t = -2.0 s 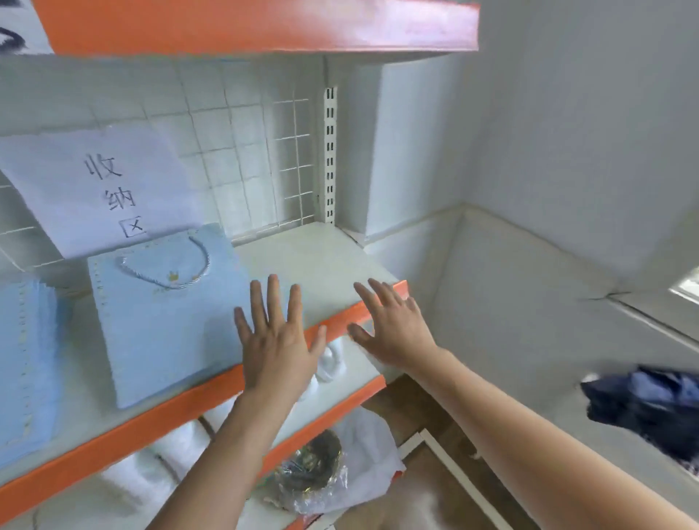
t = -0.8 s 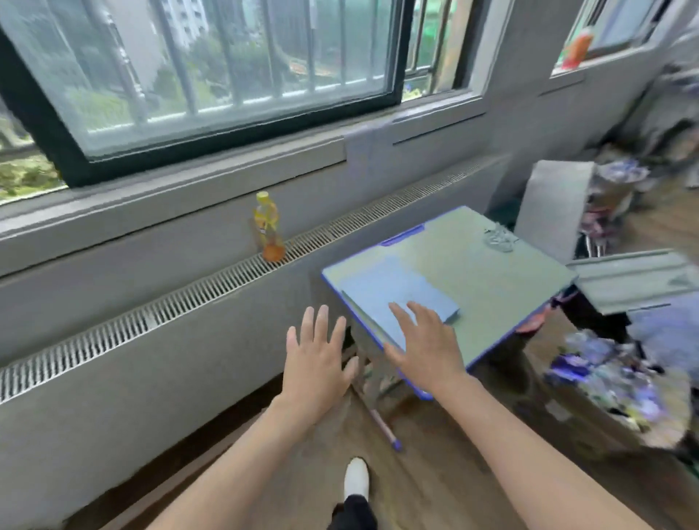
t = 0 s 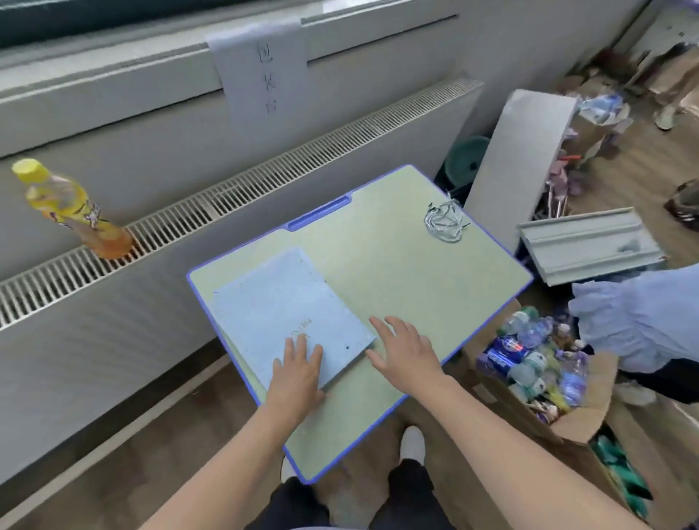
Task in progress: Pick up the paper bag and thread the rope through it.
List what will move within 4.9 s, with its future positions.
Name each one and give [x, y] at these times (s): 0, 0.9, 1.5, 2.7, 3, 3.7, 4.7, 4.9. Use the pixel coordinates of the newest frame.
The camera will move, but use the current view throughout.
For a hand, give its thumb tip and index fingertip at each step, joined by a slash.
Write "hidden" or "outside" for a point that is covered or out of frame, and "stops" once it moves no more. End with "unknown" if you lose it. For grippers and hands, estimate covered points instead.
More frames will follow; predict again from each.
light blue paper gift bag: [293, 317] [414, 229] [458, 224] [456, 250] [456, 255] [457, 267] stops
blue-white twisted handle rope: hidden hidden hidden hidden [424, 220] [402, 239] [427, 280] [427, 278]
left hand: [323, 390]/[315, 346] [360, 253]/[368, 270] [415, 209]/[423, 196] [383, 266]/[382, 253] [385, 276]/[384, 264] [385, 268]/[396, 259] [389, 255]/[394, 272] [390, 253]/[398, 268]
right hand: [369, 346]/[373, 313] [394, 219]/[397, 181] [426, 171]/[413, 169] [433, 219]/[430, 221] [425, 229]/[425, 230] [402, 233]/[397, 237] [388, 253]/[387, 257] [387, 250]/[386, 252]

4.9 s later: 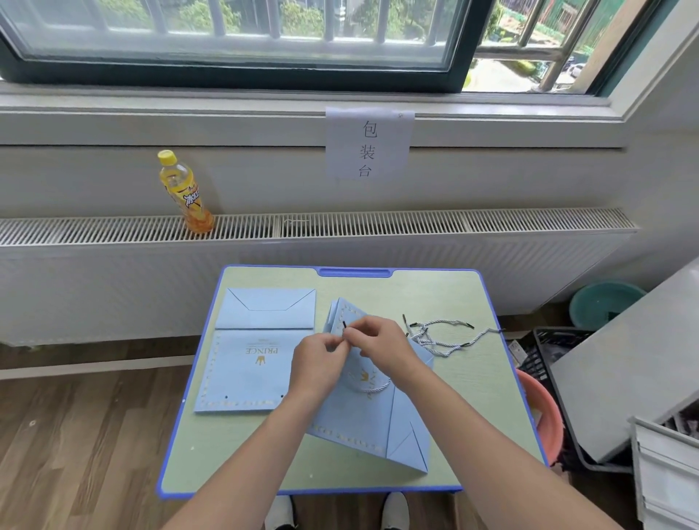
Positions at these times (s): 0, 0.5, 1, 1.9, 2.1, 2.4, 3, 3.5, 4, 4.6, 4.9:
light blue paper gift bag: [369, 391] [366, 391] [364, 388] [372, 386] [372, 376] [374, 374] [350, 350] [344, 360] [347, 348] [348, 344] [349, 335]
blue-white twisted handle rope: [369, 385] [374, 389] [371, 377] [360, 331] [355, 319] [374, 349] [352, 339] [352, 299] [366, 316] [346, 310] [350, 314]
left hand: [348, 336]/[348, 356] [334, 337]/[344, 324] [333, 340]/[359, 321] [336, 326]/[337, 327] [327, 337]/[330, 336] [354, 329]/[363, 337] [310, 333]/[312, 310] [328, 329]/[325, 354] [324, 333]/[329, 344] [321, 330]/[334, 321] [319, 349]/[339, 317]
right hand: [346, 332]/[343, 333] [356, 334]/[351, 336] [353, 324]/[344, 333] [359, 335]/[361, 336] [368, 321]/[372, 323] [365, 320]/[365, 320] [362, 356]/[357, 358] [347, 307]/[347, 304] [373, 317]/[379, 305] [348, 339]/[341, 338] [348, 351]/[342, 349]

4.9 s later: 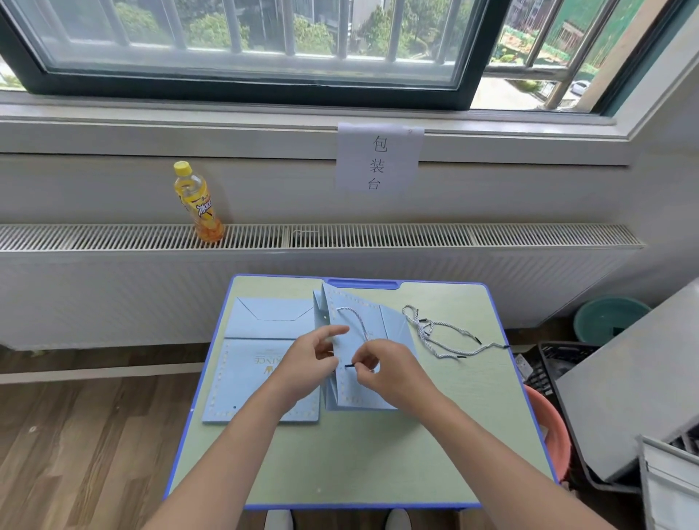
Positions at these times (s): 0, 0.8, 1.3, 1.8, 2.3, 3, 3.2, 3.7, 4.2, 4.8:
light blue paper gift bag: [360, 348] [362, 336] [357, 337] [363, 333] [380, 317] [371, 365] [367, 375] [368, 384] [365, 387] [371, 396]
blue-white twisted handle rope: [362, 327] [355, 323] [354, 321] [370, 343] hidden hidden hidden hidden hidden hidden
blue-white twisted handle rope: hidden hidden hidden hidden hidden hidden [418, 304] [413, 312] [412, 323] [372, 353]
left hand: [331, 361]/[351, 329] [354, 354]/[343, 314] [357, 354]/[359, 365] [347, 340]/[343, 346] [377, 317]/[372, 328] [361, 300]/[377, 303] [343, 309]/[359, 309] [338, 326]/[353, 323] [330, 328]/[349, 307] [368, 319]/[372, 338]
right hand: [359, 363]/[353, 362] [356, 366]/[357, 359] [373, 358]/[373, 362] [396, 335]/[397, 339] [407, 281]/[400, 295] [407, 302]/[392, 296] [422, 307]/[412, 317] [417, 318]/[417, 317] [414, 311]/[410, 315] [374, 323]/[373, 323]

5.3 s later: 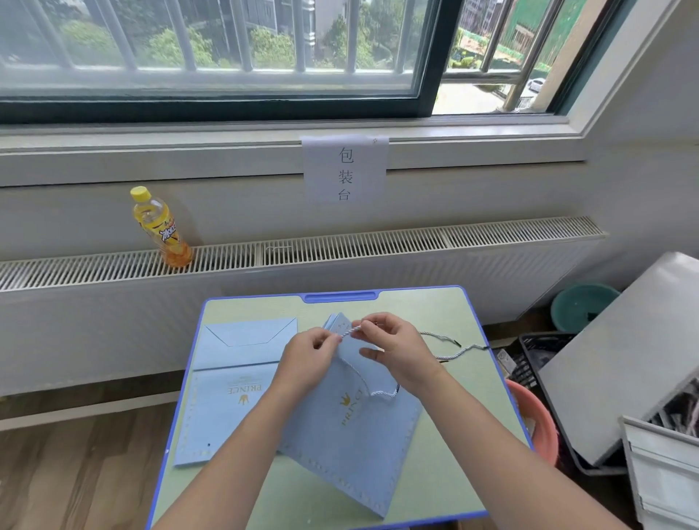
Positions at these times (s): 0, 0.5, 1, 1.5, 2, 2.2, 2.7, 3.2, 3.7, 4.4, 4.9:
light blue paper gift bag: [349, 413] [351, 419] [345, 422] [347, 405] [358, 401] [358, 400] [379, 406] [345, 365] [335, 366] [337, 368] [343, 362]
blue-white twisted handle rope: [368, 388] [390, 400] [341, 352] [341, 340] [369, 379] [372, 375] [392, 386] [350, 361] [346, 343] [343, 355] [356, 351]
left hand: [335, 334]/[343, 342] [321, 355]/[337, 345] [318, 355]/[343, 345] [321, 339]/[339, 327] [329, 336]/[348, 332] [334, 339]/[345, 334] [374, 375]/[361, 382] [322, 349]/[324, 352] [311, 347]/[322, 344] [319, 380]/[336, 357] [328, 375]/[346, 358]
right hand: [360, 323]/[360, 324] [350, 350]/[345, 353] [347, 347]/[345, 349] [326, 343]/[329, 332] [353, 338]/[360, 316] [362, 339]/[363, 320] [359, 344]/[355, 326] [365, 383]/[361, 376] [350, 364]/[351, 357] [333, 379]/[342, 385] [343, 387]/[344, 377]

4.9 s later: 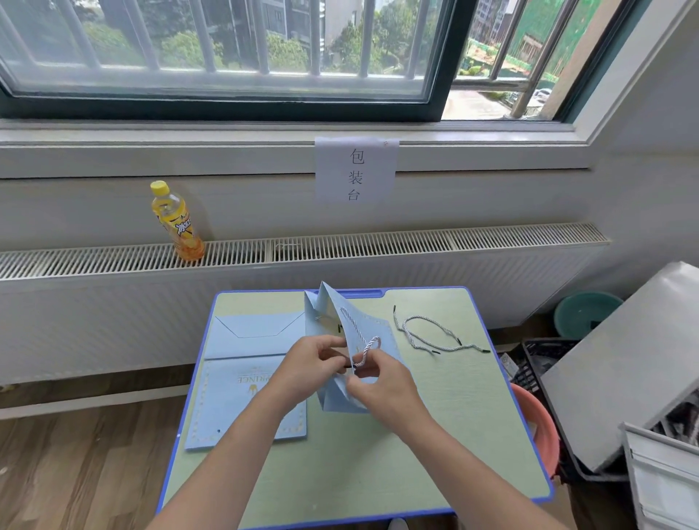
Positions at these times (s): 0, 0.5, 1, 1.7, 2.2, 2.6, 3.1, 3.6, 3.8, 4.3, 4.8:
light blue paper gift bag: [352, 352] [353, 352] [371, 346] [366, 353] [353, 355] [359, 353] [355, 349] [375, 352] [373, 351] [391, 345] [407, 338]
blue-white twisted handle rope: hidden hidden hidden hidden hidden hidden hidden hidden hidden [383, 344] [353, 326]
blue-white twisted handle rope: [365, 342] [370, 344] [366, 336] [362, 337] [361, 348] [357, 343] [359, 333] [380, 342] [386, 337] hidden hidden
left hand: [338, 364]/[355, 348] [333, 356]/[357, 344] [341, 335]/[327, 343] [335, 339]/[325, 352] [325, 337]/[333, 345] [335, 334]/[345, 343] [329, 328]/[342, 340] [357, 322]/[389, 320] [355, 317]/[395, 313] [375, 288]/[373, 277] [342, 324]/[351, 329]
right hand: [352, 376]/[353, 366] [365, 371]/[362, 357] [349, 353]/[347, 353] [346, 357]/[358, 347] [362, 348]/[369, 343] [351, 316]/[352, 324] [362, 314]/[362, 323] [380, 312]/[372, 320] [382, 311]/[376, 320] [416, 310]/[417, 319] [428, 305]/[414, 287]

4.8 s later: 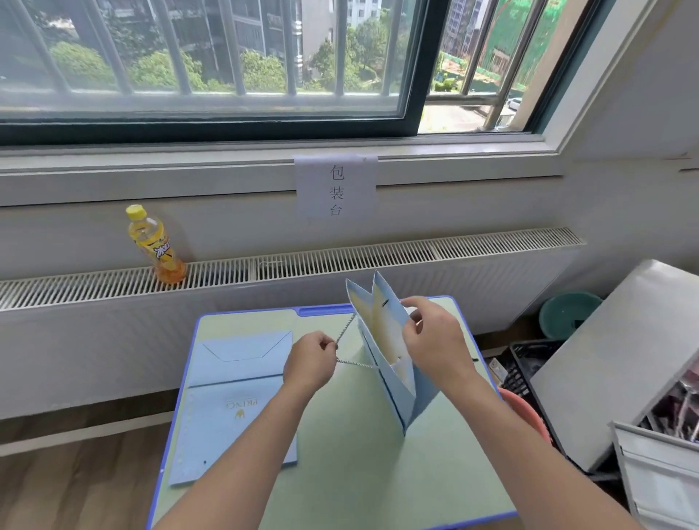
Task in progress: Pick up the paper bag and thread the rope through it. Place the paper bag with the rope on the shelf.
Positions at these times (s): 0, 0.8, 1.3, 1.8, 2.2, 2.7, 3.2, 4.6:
light blue paper gift bag: [393, 355] [388, 356] [381, 358] [355, 350] [346, 348] [378, 391] [371, 409] [303, 405]
blue-white twisted handle rope: [339, 345] [368, 367] [365, 352] hidden hidden hidden hidden hidden
blue-white twisted handle rope: hidden hidden [390, 337] [355, 334] [354, 335] [366, 362] [362, 383] [275, 369]
left hand: [328, 344]/[337, 349] [363, 371]/[359, 382] [366, 344]/[374, 340] [313, 358]/[317, 358] [298, 335]/[318, 322] [321, 362]/[328, 336] [378, 476]/[365, 438] [253, 433]/[246, 410]
right hand: [412, 321]/[398, 304] [402, 319]/[390, 305] [385, 323]/[375, 322] [353, 408]/[346, 362] [361, 400]/[357, 355] [423, 391]/[424, 395] [402, 430]/[393, 405] [333, 360]/[336, 327]

